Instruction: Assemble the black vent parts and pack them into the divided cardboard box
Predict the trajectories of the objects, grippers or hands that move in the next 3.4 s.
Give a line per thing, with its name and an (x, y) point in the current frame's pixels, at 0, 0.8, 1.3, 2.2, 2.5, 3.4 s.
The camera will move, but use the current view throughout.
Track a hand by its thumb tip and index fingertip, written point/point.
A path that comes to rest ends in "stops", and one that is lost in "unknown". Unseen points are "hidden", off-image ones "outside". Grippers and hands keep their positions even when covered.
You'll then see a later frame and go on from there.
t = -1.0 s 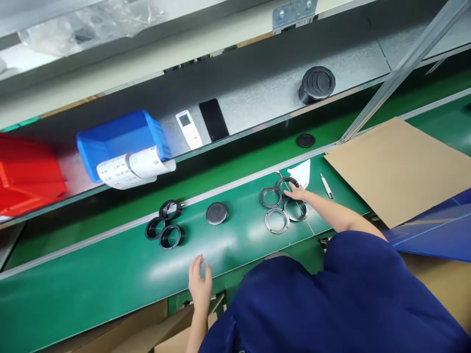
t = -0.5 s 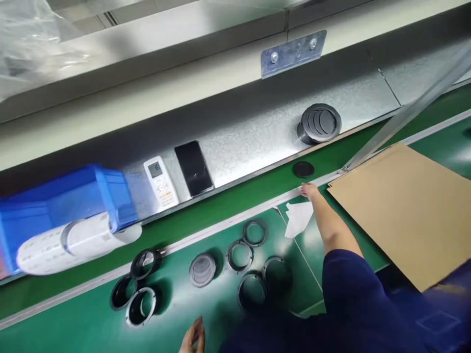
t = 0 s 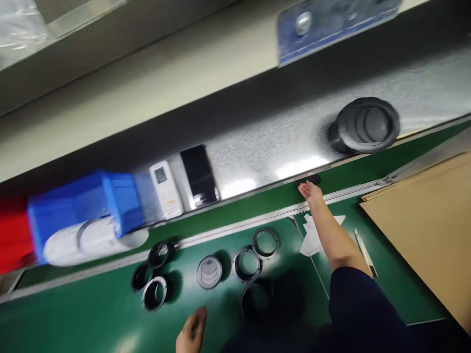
black round louvered vent cover: (313, 180) (176, 352) outside (245, 266) (245, 257) (243, 256)
left hand: (209, 314)/(208, 311) outside/(151, 349) outside (190, 335)/(214, 313) (192, 335)/(212, 325) (239, 317)/(238, 305)
right hand: (304, 181)/(304, 185) outside/(165, 343) outside (236, 302)/(235, 260) (233, 281)/(236, 248) (295, 249)/(299, 238)

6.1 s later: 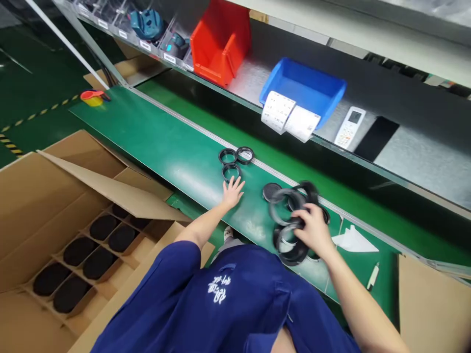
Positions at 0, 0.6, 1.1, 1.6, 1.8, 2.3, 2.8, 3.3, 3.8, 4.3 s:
black round louvered vent cover: (298, 201) (298, 201) (298, 201) (298, 201) (298, 201) (298, 201) (298, 201) (298, 201) (314, 207) (272, 208)
assembled black round vent: (272, 192) (272, 192) (272, 192) (272, 192) (272, 192) (272, 192) (272, 192) (272, 192) (277, 192) (236, 230)
black plastic vent ring: (232, 173) (211, 173) (219, 171) stops
bunch of black vent rings: (290, 224) (244, 192) stops
left hand: (242, 193)/(245, 183) (214, 186)/(212, 178) (227, 188)/(222, 179) (252, 233)/(253, 224) (248, 238)/(249, 229) (253, 237)/(250, 230) (264, 239)/(264, 234) (246, 237)/(248, 234) (278, 207)/(284, 187) (247, 244)/(233, 217)
right hand: (279, 226)/(273, 215) (235, 199)/(241, 185) (311, 228)/(311, 222) (312, 241)/(317, 236) (313, 238)/(316, 235) unknown

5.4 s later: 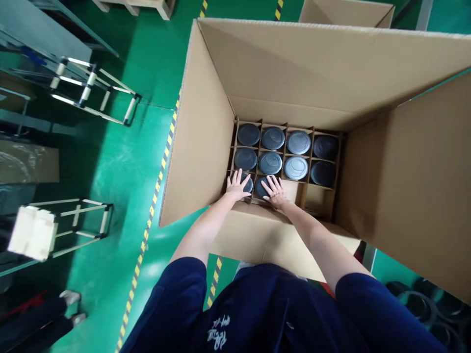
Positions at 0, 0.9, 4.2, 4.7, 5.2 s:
assembled black round vent: (244, 184) (258, 163) hidden hidden hidden
left hand: (250, 195)/(249, 175) (273, 177)/(258, 158) outside outside unknown
right hand: (265, 198)/(261, 183) (346, 253)/(340, 241) unknown

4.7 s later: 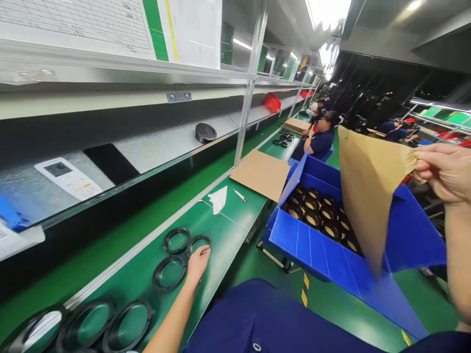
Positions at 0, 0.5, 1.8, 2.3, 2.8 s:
brown cardboard separator sheet: (369, 191) (302, 225) hidden (262, 169) (262, 169)
left hand: (213, 249)/(212, 248) (260, 205)/(267, 218) unknown
right hand: (412, 149)/(406, 159) (265, 272)/(267, 272) (331, 266)/(340, 247) (315, 251)/(326, 238) (316, 248)/(335, 237)

